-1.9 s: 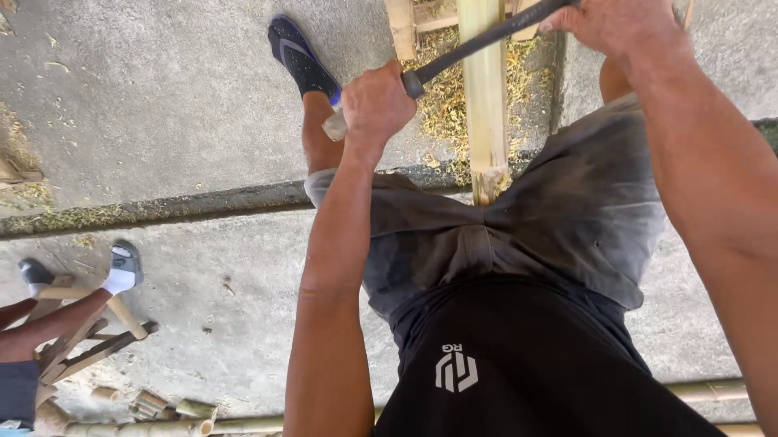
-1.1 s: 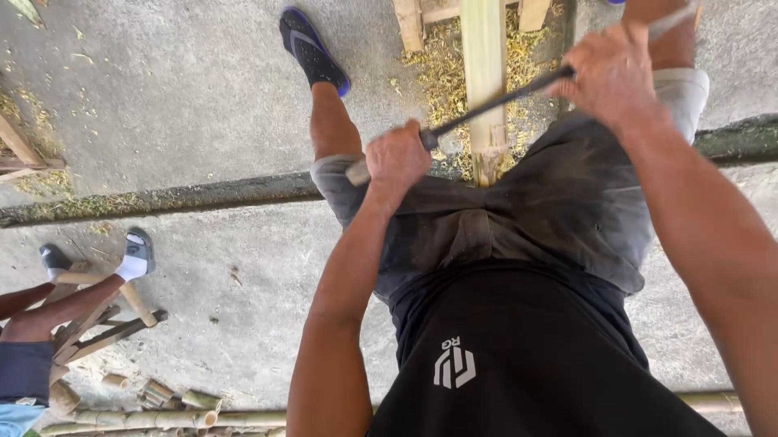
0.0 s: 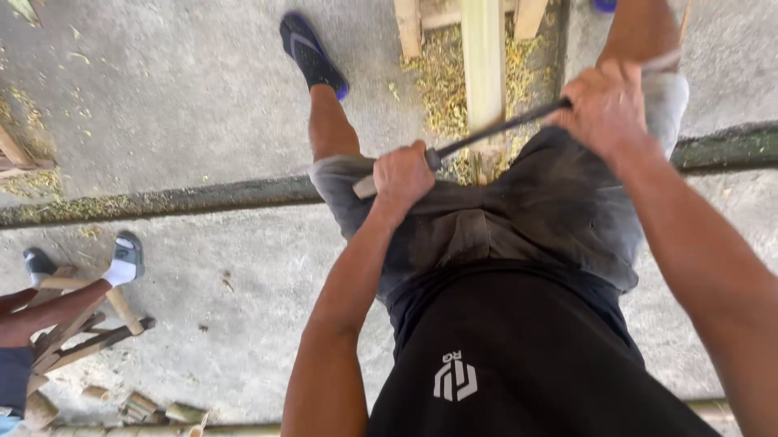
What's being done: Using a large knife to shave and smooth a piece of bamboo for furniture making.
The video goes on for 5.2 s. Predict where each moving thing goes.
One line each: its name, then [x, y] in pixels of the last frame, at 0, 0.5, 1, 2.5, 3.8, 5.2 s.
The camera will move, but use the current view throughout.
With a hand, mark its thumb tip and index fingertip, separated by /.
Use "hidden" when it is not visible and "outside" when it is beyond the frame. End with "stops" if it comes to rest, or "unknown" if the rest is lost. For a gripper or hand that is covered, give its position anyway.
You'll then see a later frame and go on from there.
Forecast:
large machete with wooden handle: [501, 126] [505, 110] [506, 122] [506, 127] [509, 125] [495, 123]
left hand: [423, 151]/[418, 146] [427, 152]/[423, 146] [434, 156]/[427, 151] [422, 148]/[420, 144] [425, 141]/[421, 138] [426, 174]/[418, 167]
right hand: [547, 122]/[574, 100] [547, 104]/[575, 87] [553, 120]/[576, 98] [545, 134]/[572, 114] [547, 130]/[574, 113] [532, 112]/[558, 86]

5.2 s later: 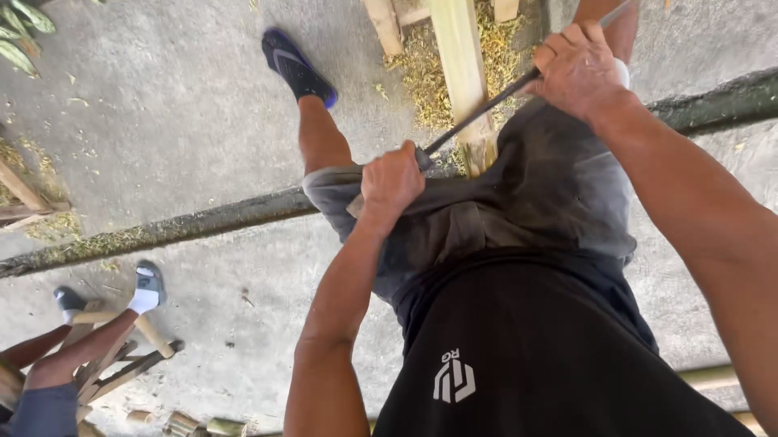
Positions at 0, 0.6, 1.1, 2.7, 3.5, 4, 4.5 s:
large machete with wooden handle: [484, 108] [489, 101] [488, 143] outside [383, 28] [497, 138] [427, 65]
left hand: [418, 170]/[410, 163] [416, 168]/[412, 161] [424, 191]/[419, 174] [339, 59]/[335, 68] [402, 177]/[392, 169] [469, 273]/[450, 245] [457, 212]/[436, 201]
right hand: [522, 92]/[547, 61] [528, 90]/[550, 63] [540, 128]/[558, 104] outside outside [567, 32]/[539, 32] [440, 137]/[448, 142]

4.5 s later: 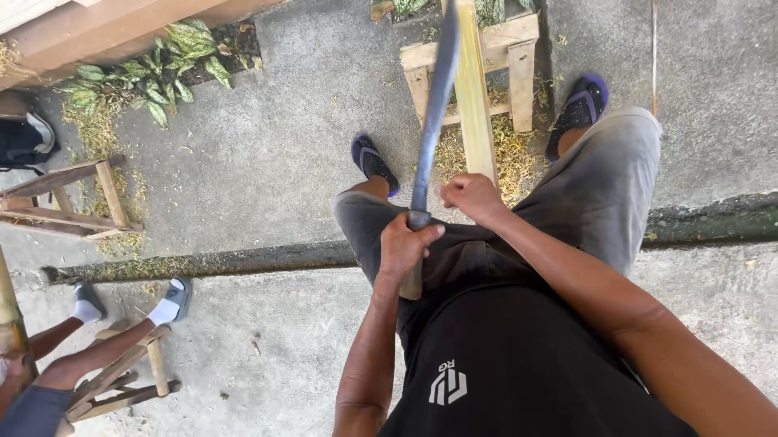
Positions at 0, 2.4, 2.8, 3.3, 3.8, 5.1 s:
large machete with wooden handle: [432, 127] [439, 8] [438, 8] [449, 23] [457, 35] [458, 42]
left hand: [442, 232]/[428, 226] [380, 33]/[373, 37] [382, 33]/[372, 43] [381, 42]/[372, 48] [381, 73]/[374, 68] [390, 49]/[374, 57]

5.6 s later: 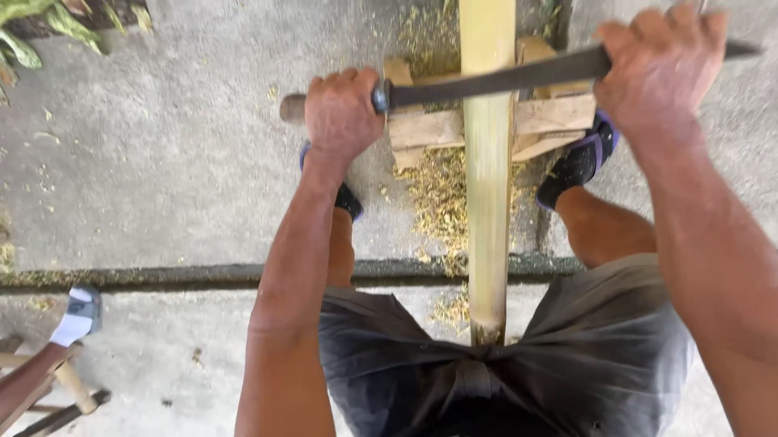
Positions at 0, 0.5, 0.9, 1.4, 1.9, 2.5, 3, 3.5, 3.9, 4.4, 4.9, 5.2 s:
large machete with wooden handle: [508, 79] [484, 38] [363, 152] [354, 265] [348, 270] [374, 257] [451, 254] [514, 251] [506, 255] [507, 270] [506, 282] [505, 283]
pale green bamboo pole: [487, 146] [487, 146] [487, 146] [487, 146] [487, 146] [492, 245] [495, 317] stops
left hand: [379, 87]/[368, 95] [385, 79]/[375, 87] [409, 267]/[400, 257] [415, 319]/[416, 315] [409, 312]/[410, 309] [419, 306]/[415, 304] [460, 296]/[447, 264] [449, 294]/[446, 278] [428, 270]/[429, 264] [427, 278]/[428, 273] [428, 285]/[431, 282] [430, 284]/[432, 278]
right hand: [613, 52]/[617, 40] [622, 12]/[630, 21] [474, 124]/[468, 81] [482, 310]/[472, 285] [537, 327]/[539, 300] [483, 296]/[489, 267] [531, 267]/[545, 226] [563, 249]/[597, 212] [569, 272]/[589, 253] [557, 283]/[588, 270] [551, 301]/[587, 281] [565, 308]/[589, 291]

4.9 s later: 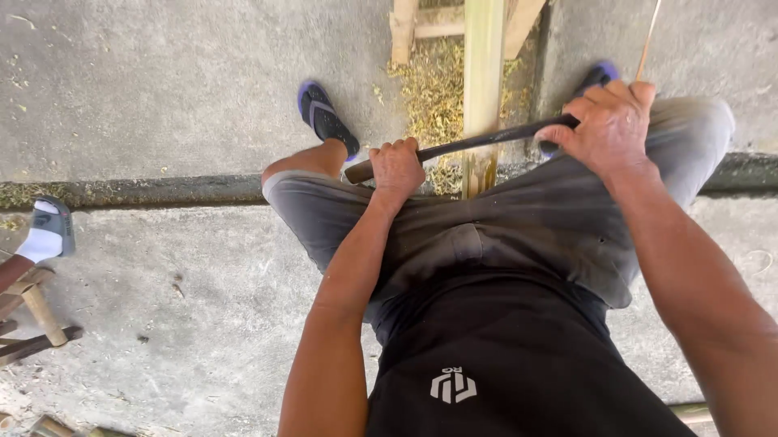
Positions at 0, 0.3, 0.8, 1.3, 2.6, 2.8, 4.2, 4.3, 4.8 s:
large machete with wooden handle: [492, 137] [491, 138] [492, 114] [479, 121] outside [309, 7] [368, 8] [372, 5] [447, 74]
pale green bamboo pole: [483, 70] [483, 70] [483, 70] [483, 70] [474, 22] [466, 32] outside stops
left hand: [410, 160]/[413, 156] [412, 159]/[414, 153] [409, 140]/[406, 140] [393, 142]/[391, 139] [377, 116]/[369, 115] [372, 109]/[362, 103] [398, 148]/[383, 146] [400, 149]/[381, 144] [387, 220]/[367, 198]
right hand: [540, 142]/[577, 117] [555, 147]/[580, 125] [558, 119]/[581, 97] [534, 126]/[560, 114] [465, 87]/[455, 80] [442, 95]/[466, 72] [557, 128]/[554, 114] [555, 133]/[551, 120] [548, 151]/[546, 133]

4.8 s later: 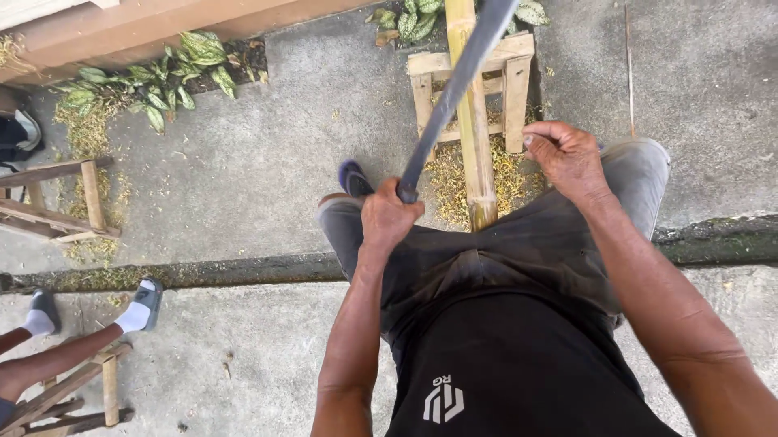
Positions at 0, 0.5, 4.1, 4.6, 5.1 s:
large machete with wooden handle: [452, 95] [471, 135] [429, 4] [448, 35] [468, 79]
left hand: [416, 200]/[403, 187] [413, 189]/[405, 170] [376, 16]/[371, 13] [385, 49]/[380, 51] [398, 100]/[395, 101]
right hand: [528, 139]/[526, 128] [516, 123]/[524, 100] unknown

